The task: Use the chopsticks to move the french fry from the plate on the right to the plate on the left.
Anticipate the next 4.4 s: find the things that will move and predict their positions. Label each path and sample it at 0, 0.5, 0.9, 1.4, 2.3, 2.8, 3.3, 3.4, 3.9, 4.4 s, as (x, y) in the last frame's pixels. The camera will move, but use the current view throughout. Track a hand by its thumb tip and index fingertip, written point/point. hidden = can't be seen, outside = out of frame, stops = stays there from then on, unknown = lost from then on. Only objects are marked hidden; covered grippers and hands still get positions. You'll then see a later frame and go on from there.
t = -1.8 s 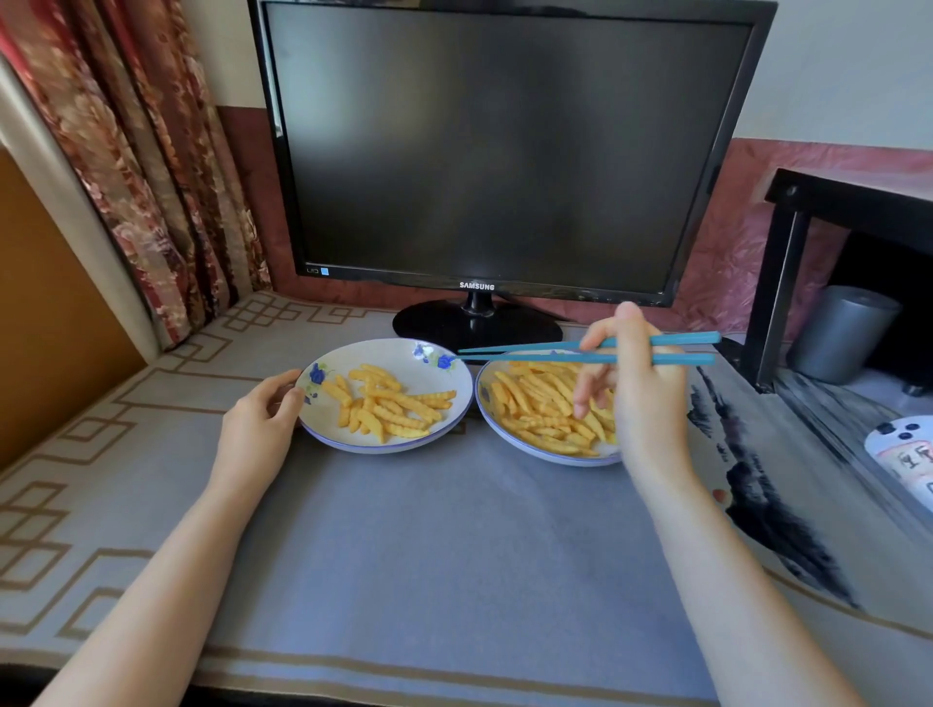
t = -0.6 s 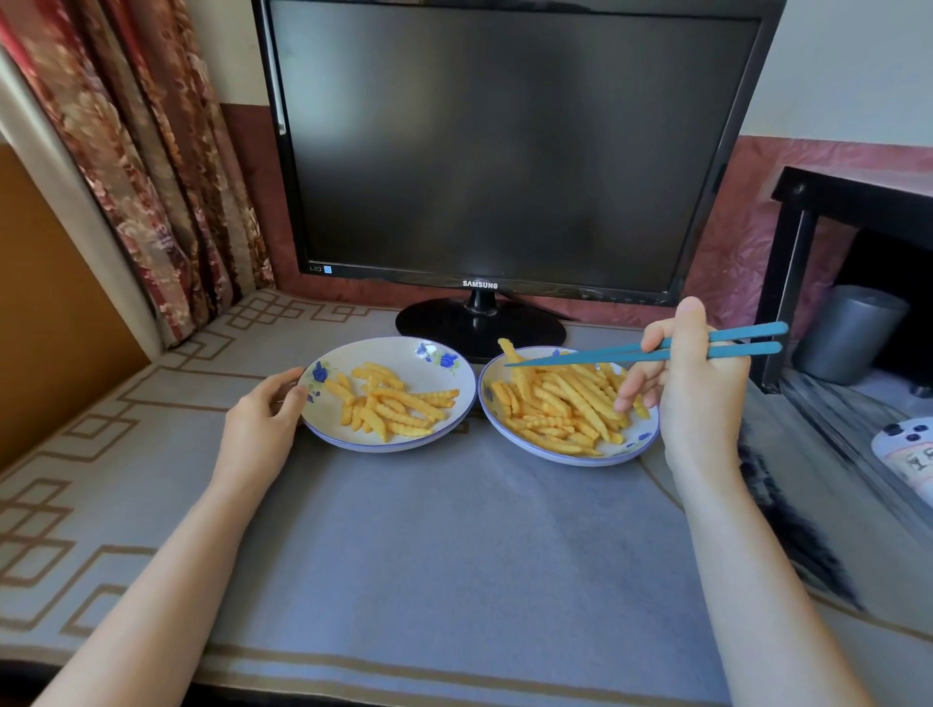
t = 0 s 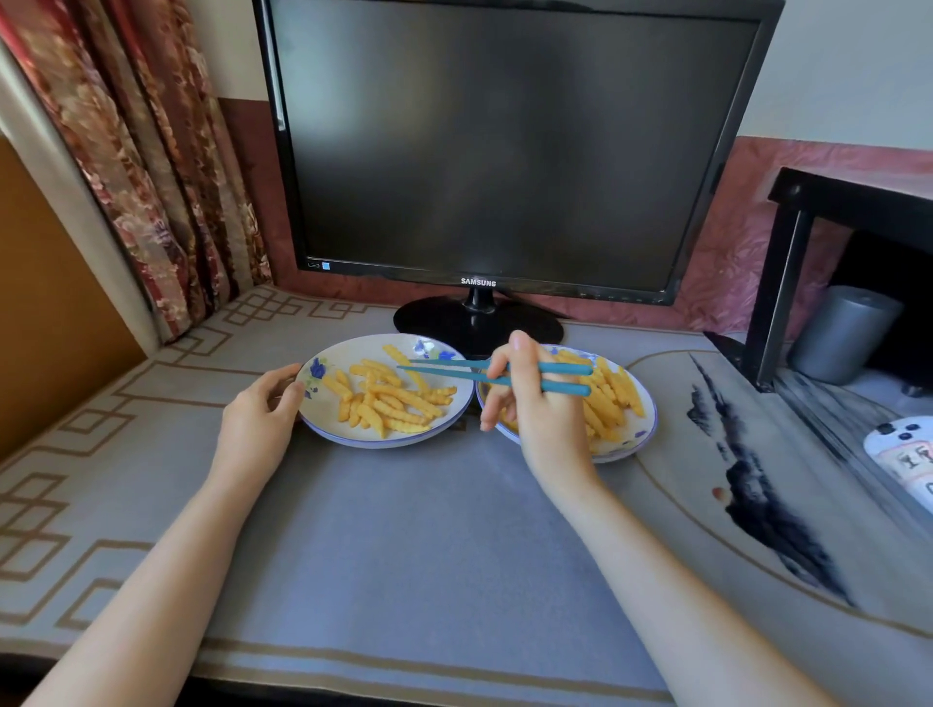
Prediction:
pair of blue chopsticks: (499, 373) (566, 346) (631, 358) (634, 358) (649, 351) (529, 372) (622, 358) (628, 357) (617, 363) (630, 356)
yellow french fry: hidden hidden hidden (509, 397) (506, 361) (415, 388) stops
yellow french fry: hidden hidden hidden hidden hidden hidden (504, 398) (504, 398) (503, 399) (491, 378)
right hand: (521, 335)/(493, 378) (596, 308)/(565, 347) (659, 309)/(631, 353) (659, 310)/(633, 354) (685, 322)/(653, 344) (563, 329)/(534, 372) (657, 312)/(624, 350) (661, 311)/(630, 348) (646, 319)/(617, 354) (666, 321)/(634, 350)

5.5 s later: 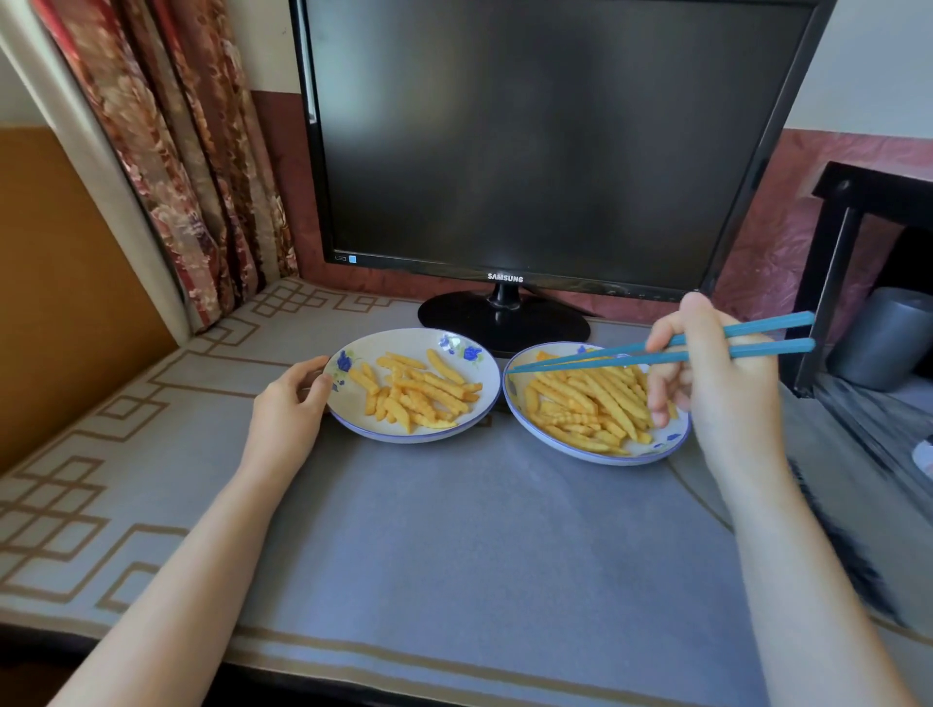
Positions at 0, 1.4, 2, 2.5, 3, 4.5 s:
pair of blue chopsticks: (663, 353) (574, 382) (669, 354) (655, 359) (664, 350) (701, 348)
yellow french fry: (531, 398) (440, 404) stops
yellow french fry: hidden hidden (553, 374) (554, 369) (513, 345) hidden
right hand: (691, 297)/(656, 348) (601, 331)/(577, 382) (697, 304)/(662, 353) (678, 309)/(646, 359) (700, 308)/(660, 351) (735, 305)/(694, 344)

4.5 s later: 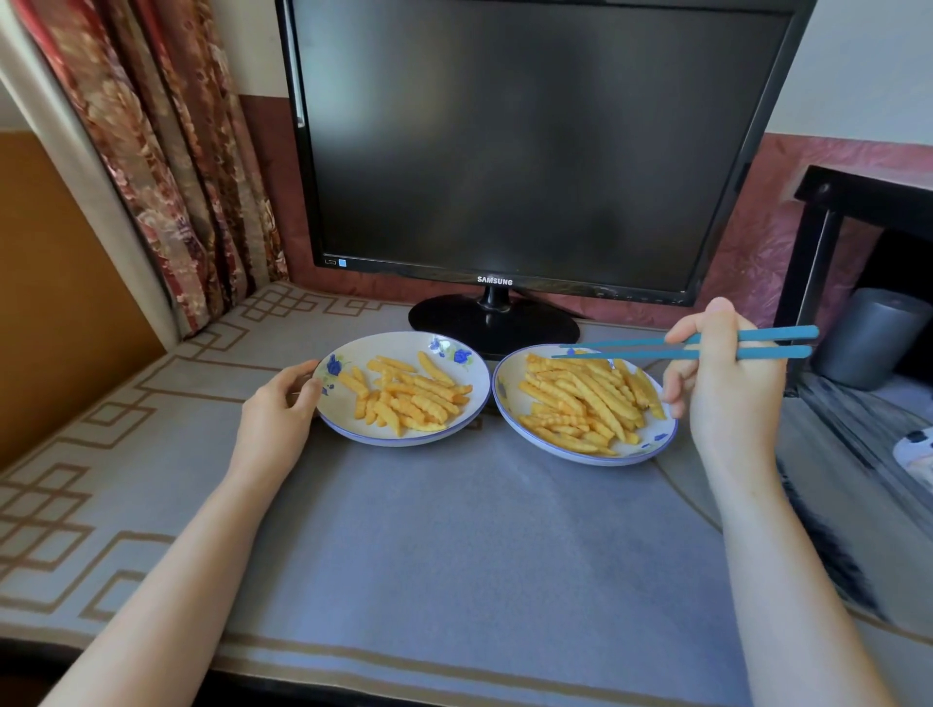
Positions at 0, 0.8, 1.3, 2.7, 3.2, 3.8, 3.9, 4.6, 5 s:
pair of blue chopsticks: (685, 348) (664, 345) (545, 371) (659, 348) (660, 345) (528, 365) (500, 376) (618, 343) (652, 350)
yellow french fry: (558, 364) (534, 340) (428, 368) hidden hidden hidden hidden hidden hidden
yellow french fry: hidden hidden hidden (576, 363) (544, 348) (417, 348) (409, 350) hidden hidden
right hand: (718, 306)/(678, 345) (708, 302)/(660, 347) (580, 328)/(546, 378) (680, 304)/(644, 345) (699, 298)/(655, 344) (552, 327)/(525, 372) (511, 343)/(495, 386) (646, 305)/(615, 341) (680, 309)/(649, 343)

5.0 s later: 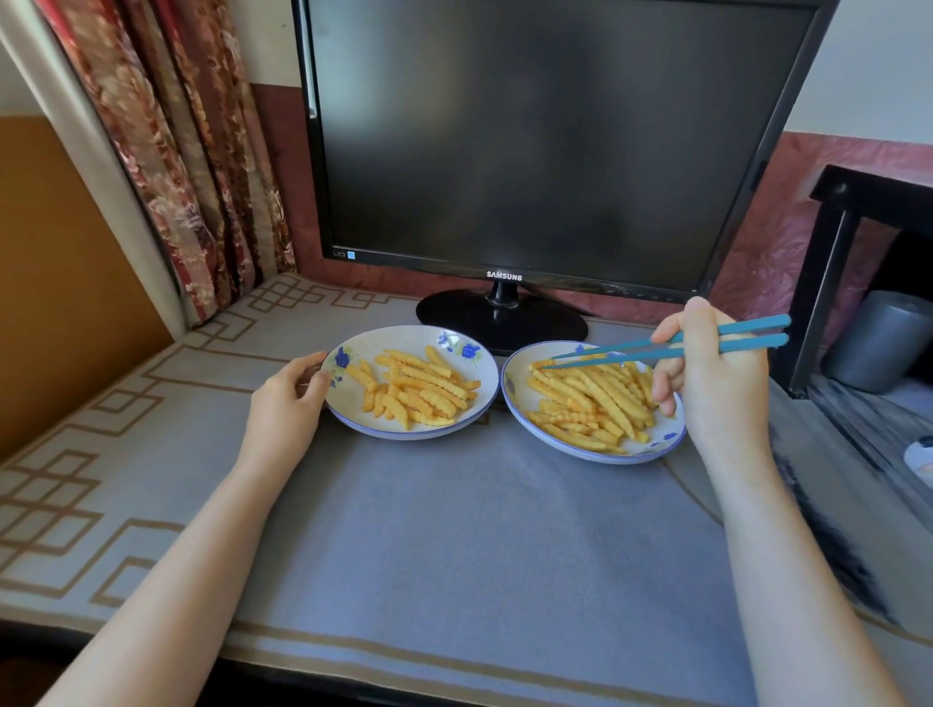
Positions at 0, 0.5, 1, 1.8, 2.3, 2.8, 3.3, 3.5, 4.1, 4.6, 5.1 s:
pair of blue chopsticks: (665, 348) (649, 352) (556, 367) (669, 353) (704, 350) (724, 328) (573, 360) (544, 381) (693, 341) (694, 351) (678, 353)
yellow french fry: (545, 364) (545, 360) (446, 361) (447, 359) (447, 359) (447, 359) (447, 359) (447, 359) (447, 359) hidden hidden
yellow french fry: hidden hidden hidden hidden (556, 385) (567, 375) (424, 402) (408, 417) stops
right hand: (695, 307)/(663, 341) (676, 305)/(641, 348) (583, 329)/(555, 372) (698, 305)/(664, 348) (730, 297)/(698, 346) (758, 263)/(723, 320) (613, 304)/(592, 356) (576, 323)/(558, 378) (728, 288)/(699, 334) (714, 294)/(692, 347) (690, 295)/(670, 349)

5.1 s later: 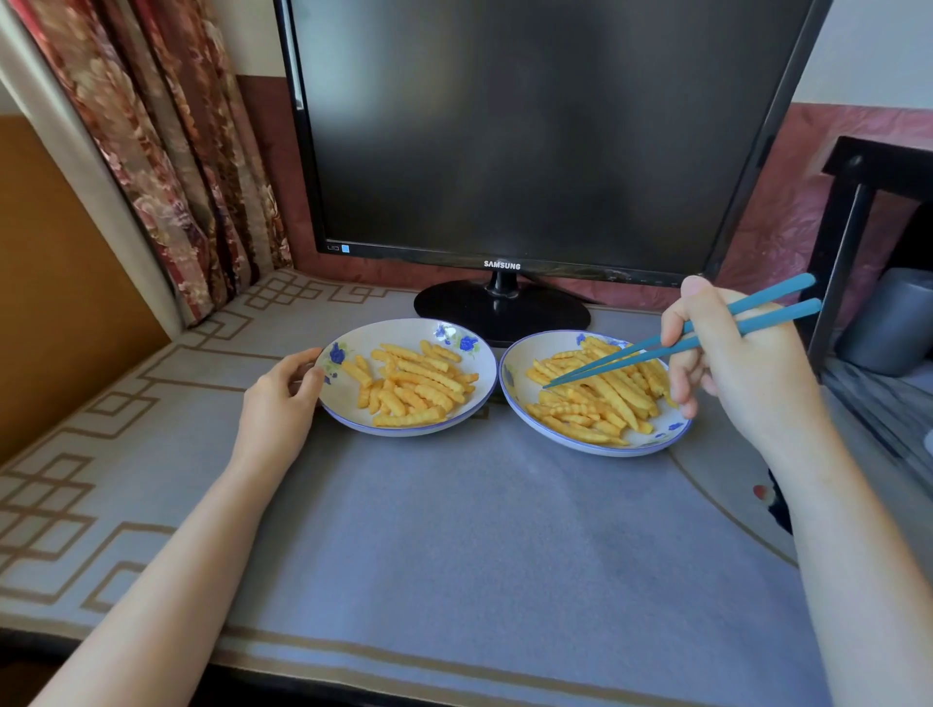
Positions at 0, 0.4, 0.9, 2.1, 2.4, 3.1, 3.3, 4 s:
pair of blue chopsticks: (681, 340) (687, 334) (659, 345) (663, 342) (675, 333) (511, 397) (585, 359) (690, 342)
yellow french fry: (545, 380) (545, 380) (545, 380) (518, 365) (510, 342) (370, 402) stops
right hand: (692, 278)/(672, 337) (699, 276)/(673, 333) (659, 291)/(642, 350) (691, 288)/(661, 338) (717, 279)/(678, 331) (535, 346)/(513, 398) (619, 302)/(588, 361) (714, 285)/(688, 337)

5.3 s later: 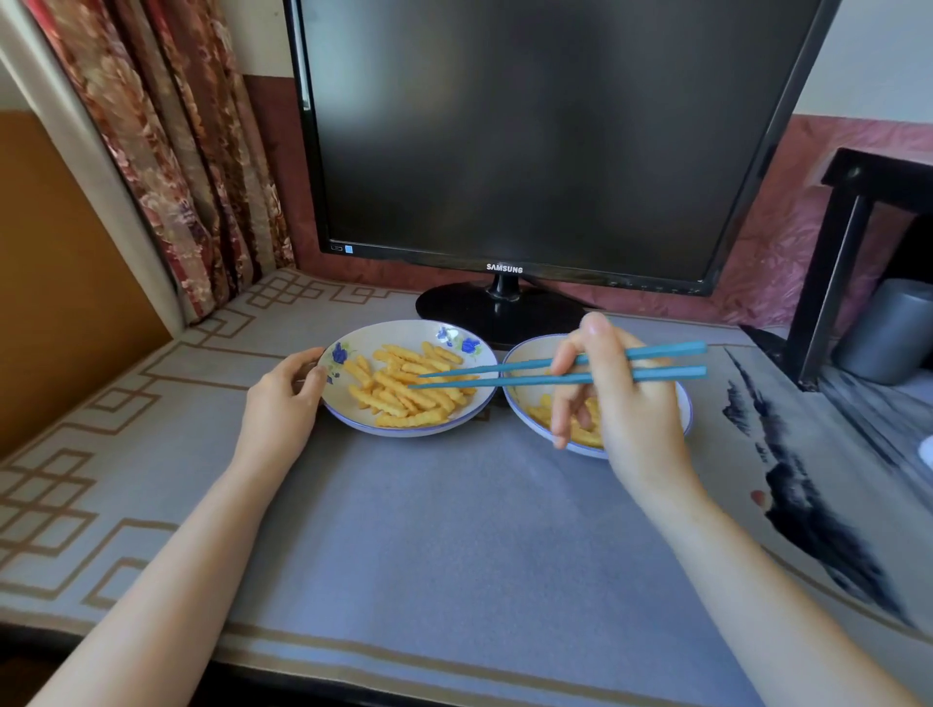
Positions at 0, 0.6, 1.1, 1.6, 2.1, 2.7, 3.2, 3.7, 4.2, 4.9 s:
pair of blue chopsticks: (560, 372) (774, 326) (775, 329) (629, 351) (614, 350) (690, 342) (683, 338) (560, 377) (683, 338) (688, 340)
yellow french fry: hidden (605, 366) (604, 367) (454, 360) (432, 377) (432, 377) (432, 377) hidden hidden hidden
yellow french fry: hidden hidden hidden hidden hidden (571, 373) (536, 351) (419, 385) hidden hidden
right hand: (590, 323)/(563, 374) (827, 272)/(782, 314) (830, 270)/(783, 315) (670, 297)/(638, 352) (663, 296)/(629, 348) (715, 286)/(687, 338) (720, 283)/(684, 341) (594, 329)/(565, 381) (720, 286)/(680, 334) (713, 293)/(678, 336)

